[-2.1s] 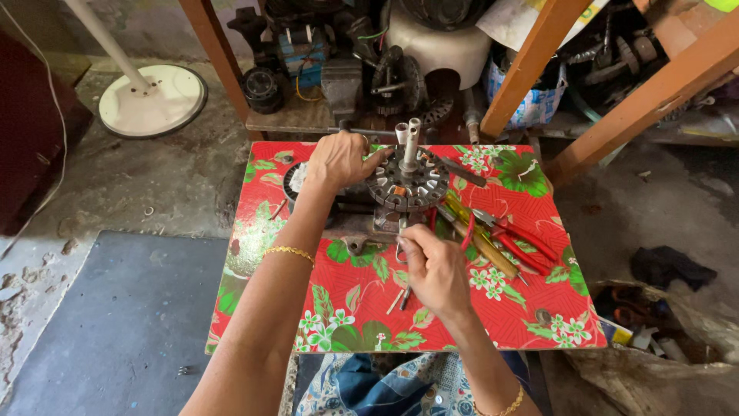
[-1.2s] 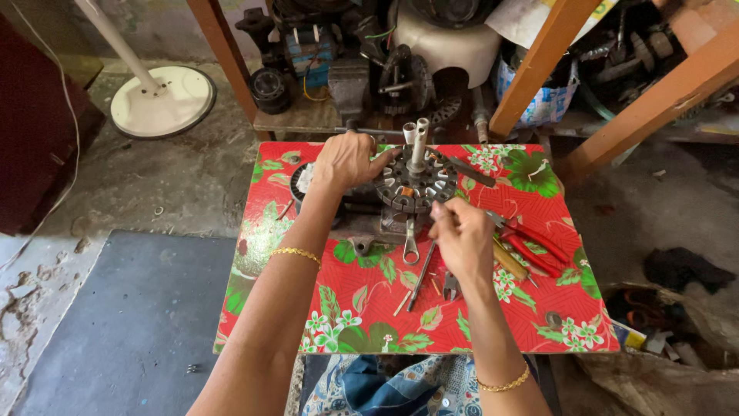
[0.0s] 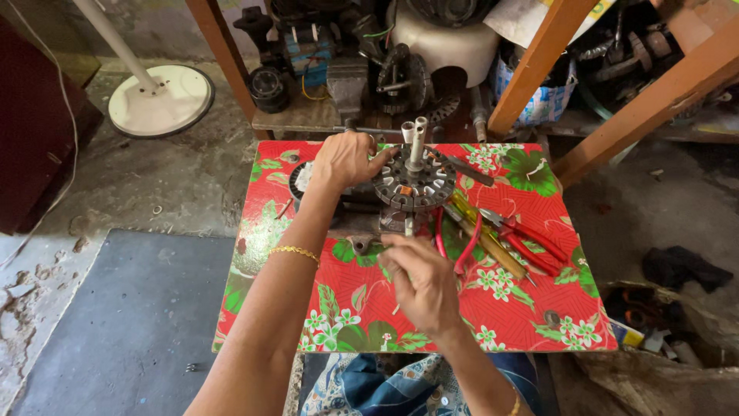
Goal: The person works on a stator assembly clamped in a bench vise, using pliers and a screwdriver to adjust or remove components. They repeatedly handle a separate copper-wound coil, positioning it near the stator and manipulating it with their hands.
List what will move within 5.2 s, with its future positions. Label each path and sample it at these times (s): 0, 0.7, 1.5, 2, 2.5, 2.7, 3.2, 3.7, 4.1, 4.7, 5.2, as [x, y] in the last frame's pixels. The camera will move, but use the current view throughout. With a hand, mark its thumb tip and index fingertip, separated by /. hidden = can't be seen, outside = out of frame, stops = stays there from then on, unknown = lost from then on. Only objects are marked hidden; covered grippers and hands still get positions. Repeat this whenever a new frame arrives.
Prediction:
thin copper wire strand: [429, 213] [415, 204] [452, 207] [434, 208] [417, 208] [418, 210] [410, 208] [419, 206] [426, 204] [436, 202] [393, 230]
right hand: [387, 261]/[386, 257] [415, 225]/[415, 206] [458, 208]/[463, 216] [408, 279]/[391, 257] [422, 231]/[410, 218] [415, 222]/[412, 215] [417, 213]/[415, 212] [418, 262]/[412, 262] [447, 249]/[430, 221] [452, 197]/[453, 201] [399, 233]/[397, 230]

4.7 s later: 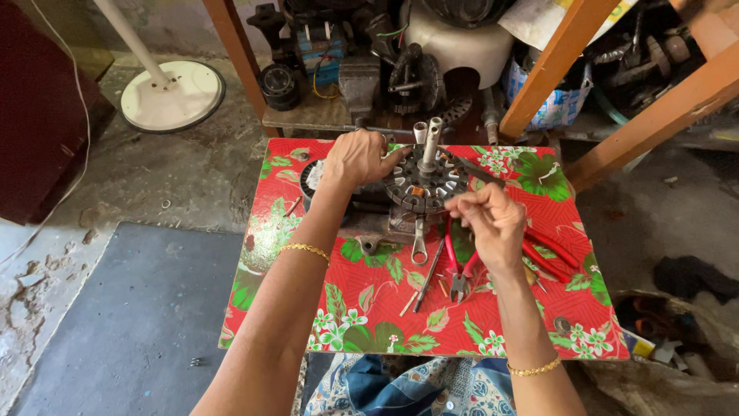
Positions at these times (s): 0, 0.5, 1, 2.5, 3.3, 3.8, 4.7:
thin copper wire strand: [446, 202] [403, 229] hidden [460, 196] [430, 246] [492, 217] [450, 200]
left hand: [407, 149]/[377, 158] [405, 149]/[374, 158] [407, 148]/[376, 157] [395, 149]/[397, 143] [386, 150]/[385, 146] [399, 148]/[384, 154] [396, 150]/[386, 153]
right hand: [462, 198]/[464, 202] [409, 233]/[407, 230] [428, 237]/[457, 182] [466, 199]/[467, 205] [435, 249]/[436, 252] [512, 214]/[513, 213] [450, 203]/[465, 194]

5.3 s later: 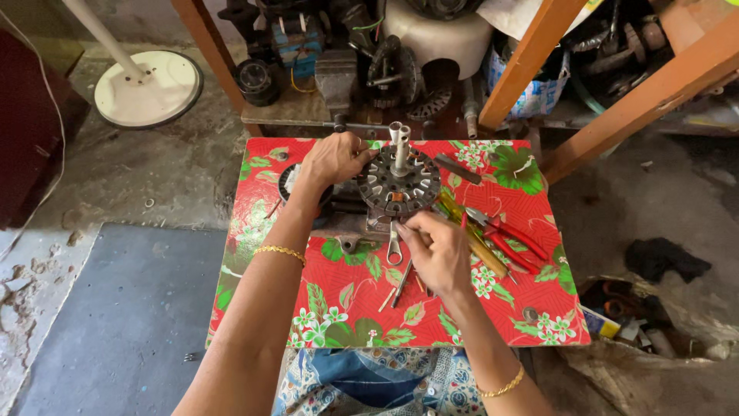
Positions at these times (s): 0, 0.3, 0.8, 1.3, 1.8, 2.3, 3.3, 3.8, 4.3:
thin copper wire strand: [396, 222] [452, 199] [436, 191] [435, 213] [466, 193] [431, 204] [414, 238] [481, 214] [440, 209]
right hand: [402, 227]/[408, 234] [458, 202]/[460, 209] [440, 198]/[444, 184] [437, 214]/[439, 218] [471, 199]/[471, 207] [439, 204]/[446, 206] [419, 243]/[421, 248] [490, 206]/[497, 203] [442, 211]/[445, 216]

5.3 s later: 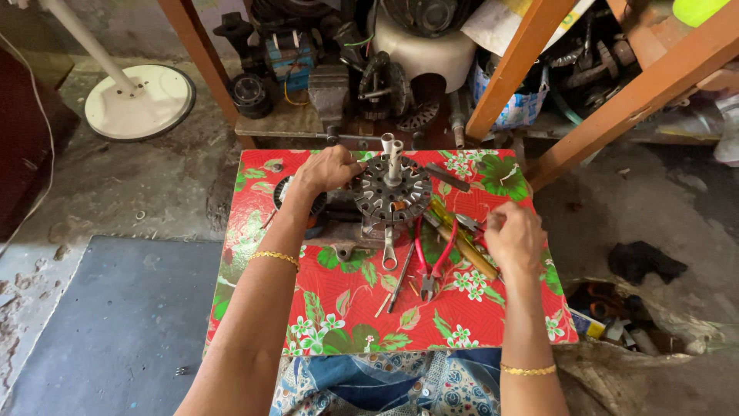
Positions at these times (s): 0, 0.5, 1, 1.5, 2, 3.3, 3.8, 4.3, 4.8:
thin copper wire strand: [485, 218] [436, 205] [438, 210] [488, 202] [435, 215] [438, 198] [445, 203] [484, 202] [448, 203]
right hand: [494, 210]/[499, 208] [438, 209]/[438, 213] [445, 212]/[447, 221] [488, 206]/[489, 202] [439, 218]/[440, 225] [441, 201]/[442, 202] [449, 212]/[452, 222] [487, 205]/[496, 198] [453, 206]/[455, 211]

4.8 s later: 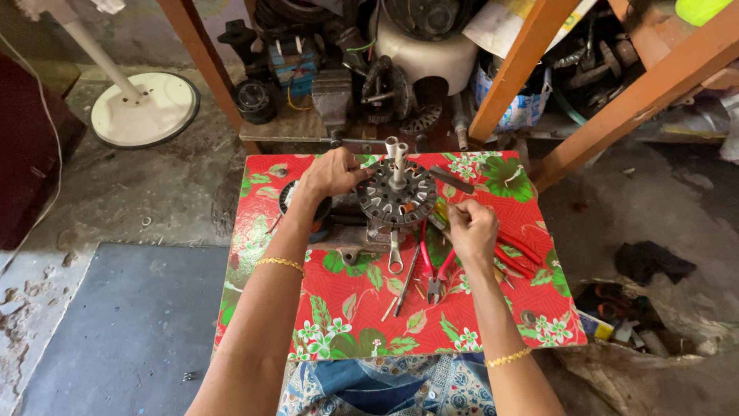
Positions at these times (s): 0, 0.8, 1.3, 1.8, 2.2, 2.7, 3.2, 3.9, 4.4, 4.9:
thin copper wire strand: [447, 206] [489, 216] [435, 211] [452, 206] [478, 191] [444, 207] [456, 199] [436, 206] [446, 211] [475, 189]
right hand: [452, 209]/[454, 214] [495, 210]/[497, 211] [436, 215]/[432, 217] [461, 210]/[453, 211] [480, 204]/[480, 198] [446, 209]/[447, 215] [460, 198]/[462, 206] [439, 209]/[440, 206] [453, 214]/[452, 220] [473, 204]/[472, 198]

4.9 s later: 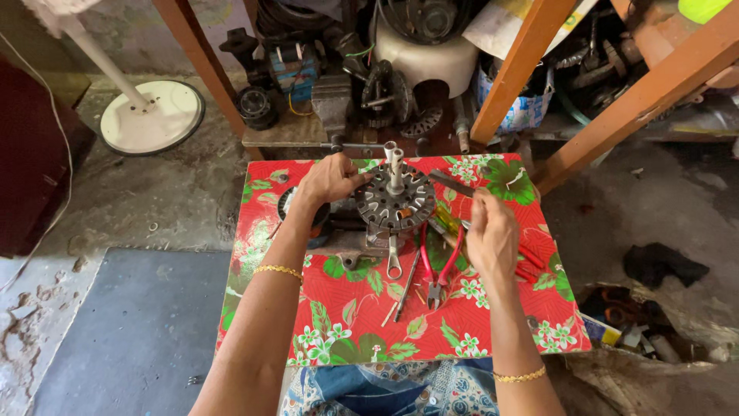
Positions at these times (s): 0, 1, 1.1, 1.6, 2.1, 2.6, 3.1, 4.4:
thin copper wire strand: [473, 194] [496, 196] [486, 216] [439, 212] [437, 228] [489, 201] [434, 202] [428, 210]
right hand: [471, 209]/[470, 203] [494, 196]/[496, 199] [494, 208]/[499, 208] [438, 212]/[438, 221] [439, 227]/[440, 231] [493, 199]/[493, 205] [439, 205]/[444, 203] [433, 207]/[442, 213]

